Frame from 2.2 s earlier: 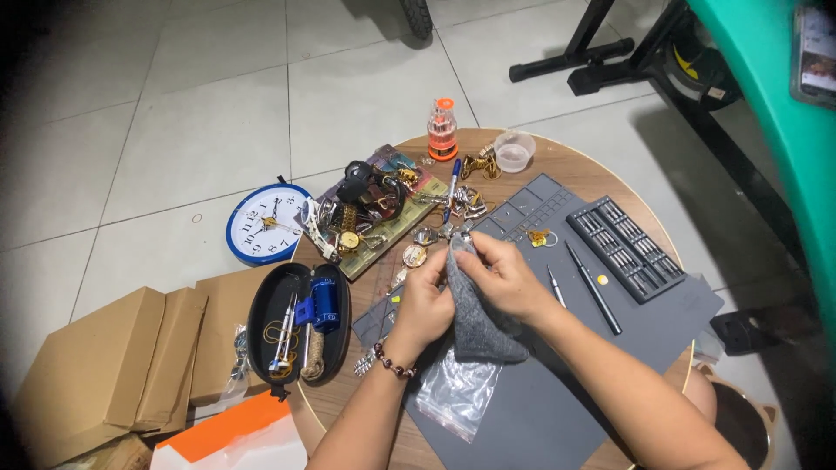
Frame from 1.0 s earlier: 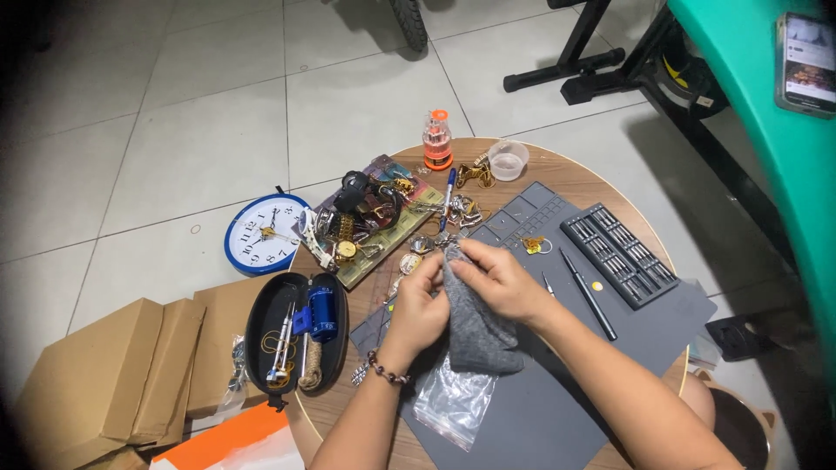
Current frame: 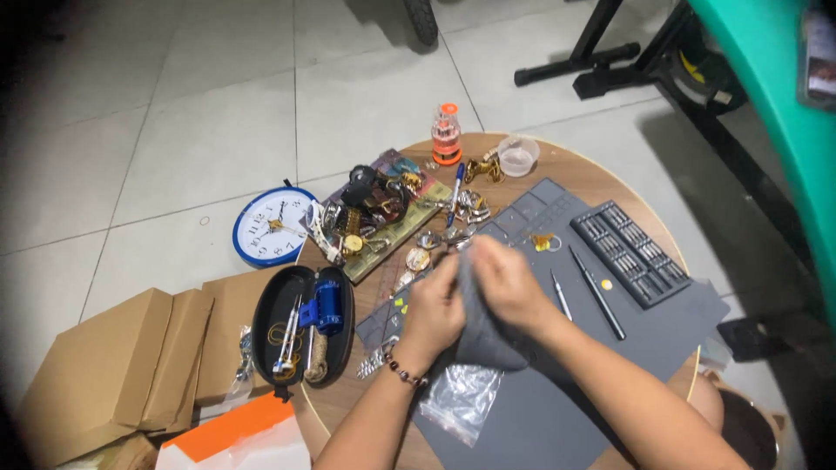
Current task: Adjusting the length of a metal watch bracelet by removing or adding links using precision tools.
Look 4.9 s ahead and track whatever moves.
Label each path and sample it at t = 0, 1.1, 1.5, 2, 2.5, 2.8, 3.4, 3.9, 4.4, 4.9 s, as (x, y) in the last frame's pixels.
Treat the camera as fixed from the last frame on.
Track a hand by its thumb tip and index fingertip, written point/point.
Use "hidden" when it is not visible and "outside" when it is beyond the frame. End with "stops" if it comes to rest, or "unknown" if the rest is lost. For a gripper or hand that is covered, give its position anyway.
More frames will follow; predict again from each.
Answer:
grey knitted cloth: (479, 326) (483, 323) (508, 293) (494, 301) (452, 334) (467, 339) (590, 151) (539, 156) (566, 166) (566, 166)
silver metal bracelet watch: (461, 245) (456, 256) (454, 260) (436, 264) (399, 279) (388, 257) (401, 259) (410, 265) (419, 249) (444, 267)
left hand: (459, 280)/(472, 265) (475, 280)/(478, 263) (454, 263)/(459, 250) (412, 246)/(438, 235) (364, 241)/(383, 222) (342, 241)/(360, 220) (350, 236)/(372, 227) (361, 237)/(384, 225) (424, 250)/(434, 226) (430, 245)/(438, 225)
right hand: (478, 256)/(468, 265) (478, 241)/(471, 264) (557, 195)/(526, 216) (549, 194)/(529, 216) (438, 331)/(447, 250) (462, 323)/(441, 306) (587, 148)/(595, 142) (548, 157)/(541, 147) (554, 167)/(546, 152) (446, 310)/(449, 229)

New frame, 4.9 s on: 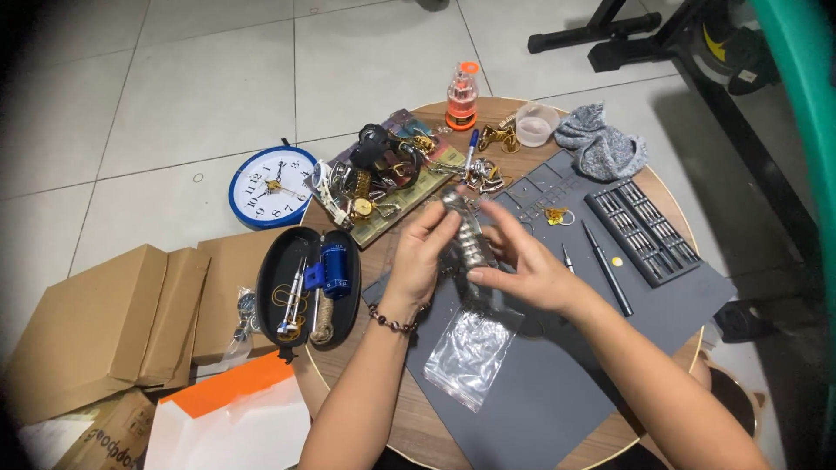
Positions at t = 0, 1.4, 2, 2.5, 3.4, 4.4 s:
silver metal bracelet watch: (470, 238) (414, 240) (435, 217) (438, 220) (517, 246) (455, 224)
left hand: (459, 214)/(467, 193) (384, 193)/(413, 196) (435, 210)/(440, 186) (436, 214)/(450, 197) (501, 262)/(512, 244) (436, 211)/(447, 213)
right hand: (469, 282)/(477, 199) (547, 157)/(544, 151) (496, 141)/(499, 138) (516, 130)/(518, 126) (508, 268)/(507, 240) (521, 231)/(497, 191)

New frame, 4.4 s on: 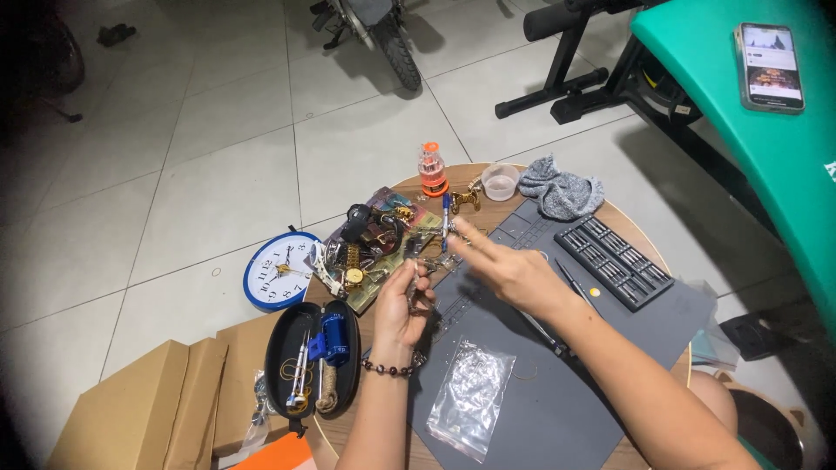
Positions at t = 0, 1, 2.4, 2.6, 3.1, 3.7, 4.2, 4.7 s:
silver metal bracelet watch: (426, 268) (417, 253) (460, 266) (461, 266) (459, 260) (456, 253) (451, 260) (399, 261)
thin yellow rubber band: (438, 257) (452, 250) (467, 268) (470, 272) (463, 270) (455, 267) (449, 266) hidden
left hand: (407, 259)/(417, 259) (420, 255)/(419, 252) (454, 285)/(460, 277) (455, 289)/(459, 278) (452, 289)/(455, 285) (454, 276)/(457, 259) (452, 277)/(450, 250) (397, 252)/(406, 250)
right hand: (479, 266)/(448, 234) (528, 215)/(502, 243) (555, 207)/(479, 241) (543, 213)/(477, 245) (508, 241)/(452, 266) (465, 272)/(462, 270) (458, 270)/(453, 268) (548, 198)/(548, 195)

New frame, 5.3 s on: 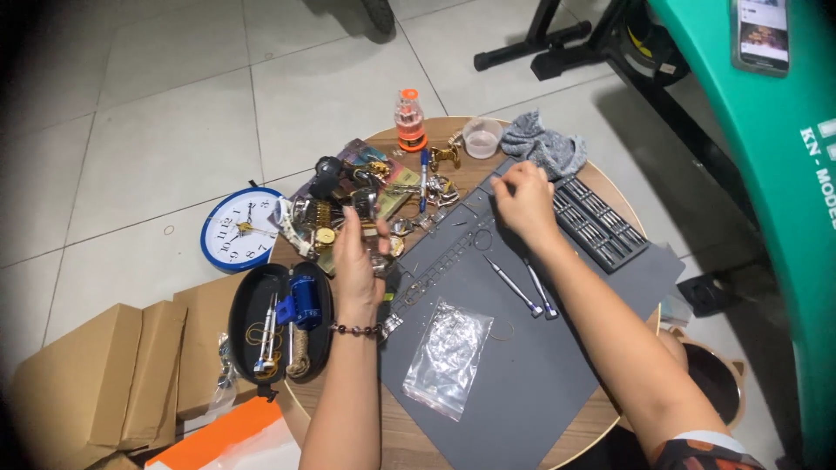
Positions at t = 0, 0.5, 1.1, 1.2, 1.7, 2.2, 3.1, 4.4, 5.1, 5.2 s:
silver metal bracelet watch: (368, 228) (371, 227) (374, 228) (374, 227) (376, 227) (405, 218) (386, 224) (411, 223) (435, 232) (440, 235)
thin yellow rubber band: hidden hidden (375, 229) (376, 229) (378, 229) hidden hidden hidden (430, 241) (434, 244)
thin yellow rubber band: hidden hidden hidden hidden (459, 174) (469, 191) hidden hidden (477, 212) (474, 214)
left hand: (344, 205)/(376, 207) (351, 212)/(375, 207) (360, 214)/(379, 212) (360, 214)/(379, 212) (363, 214)/(382, 213) (408, 223)/(410, 201) (371, 219)/(376, 193) (407, 229)/(412, 194) (440, 249)/(435, 208) (441, 256)/(445, 219)
right hand: (493, 183)/(498, 187) (462, 190)/(474, 200) (474, 180)/(475, 183) (469, 182)/(475, 191) (464, 172)/(465, 171) (478, 179)/(479, 185) (423, 267)/(410, 244) (435, 243)/(429, 223) (486, 198)/(499, 192) (487, 204)/(488, 185)

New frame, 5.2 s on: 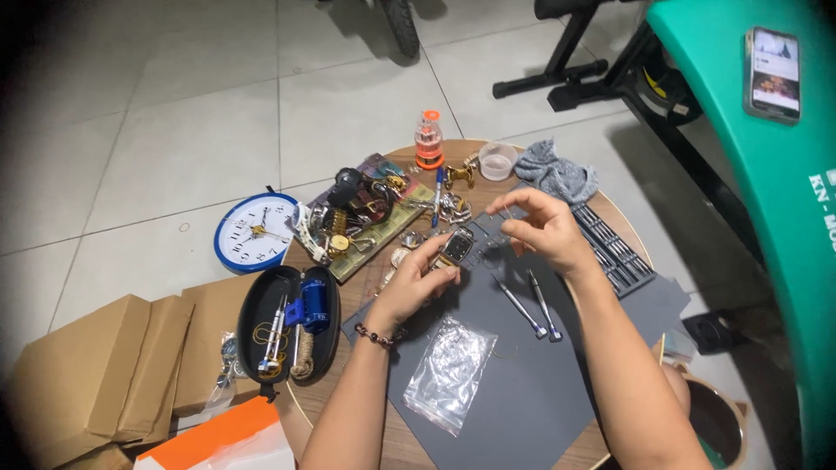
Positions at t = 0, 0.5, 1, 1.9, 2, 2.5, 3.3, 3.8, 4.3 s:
silver metal bracelet watch: (453, 251) (468, 261) (444, 239) (415, 251) (418, 264) (458, 282) (437, 225) (447, 227) (450, 235)
thin yellow rubber band: (487, 233) (472, 238) (456, 243) hidden hidden hidden (473, 221) (482, 223) (471, 226)
left hand: (452, 272)/(458, 236) (461, 282)/(466, 278) (444, 251)/(451, 240) (414, 230)/(427, 249) (424, 242)/(429, 258) (450, 283)/(447, 297) (431, 221)/(443, 218) (446, 228)/(458, 217) (454, 237)/(463, 226)
right hand: (502, 224)/(503, 206) (467, 277)/(458, 249) (480, 247)/(473, 244) (458, 243)/(433, 217) (455, 247)/(430, 230) (465, 300)/(450, 271) (529, 217)/(501, 209) (620, 189)/(538, 197) (617, 197)/(532, 188)

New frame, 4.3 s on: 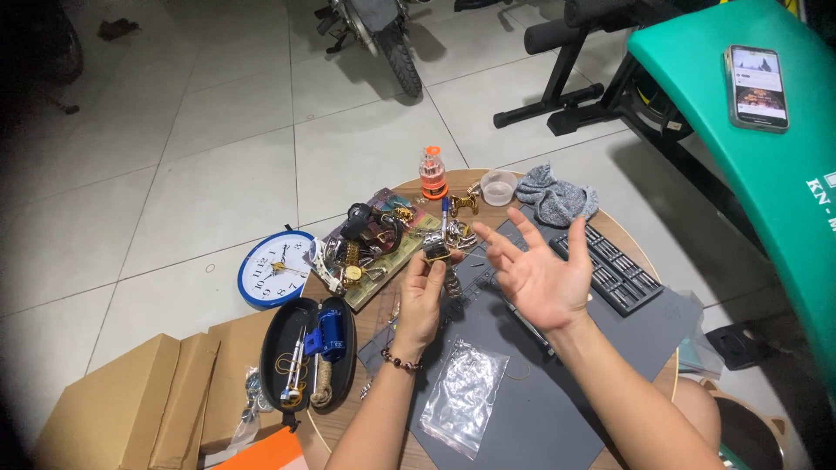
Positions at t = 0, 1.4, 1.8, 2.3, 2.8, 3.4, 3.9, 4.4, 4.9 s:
silver metal bracelet watch: (439, 258) (450, 261) (436, 261) (425, 264) (475, 293) (357, 231) (366, 246) (387, 262) (412, 287)
thin yellow rubber band: hidden hidden hidden hidden hidden hidden hidden (454, 246) (483, 247)
left hand: (442, 260)/(450, 250) (439, 291)/(447, 264) (444, 274)/(437, 263) (409, 261)/(412, 246) (463, 305)/(457, 292) (355, 239)/(361, 230) (361, 255)/(369, 242) (379, 257)/(386, 248) (401, 263)/(409, 263)
right hand: (589, 212)/(511, 209) (437, 317)/(438, 283) (439, 323)/(437, 307) (458, 270)/(455, 247) (491, 298)/(491, 288) (466, 237)/(459, 231) (441, 241)/(441, 243) (459, 247)/(456, 244) (486, 246)/(485, 238)

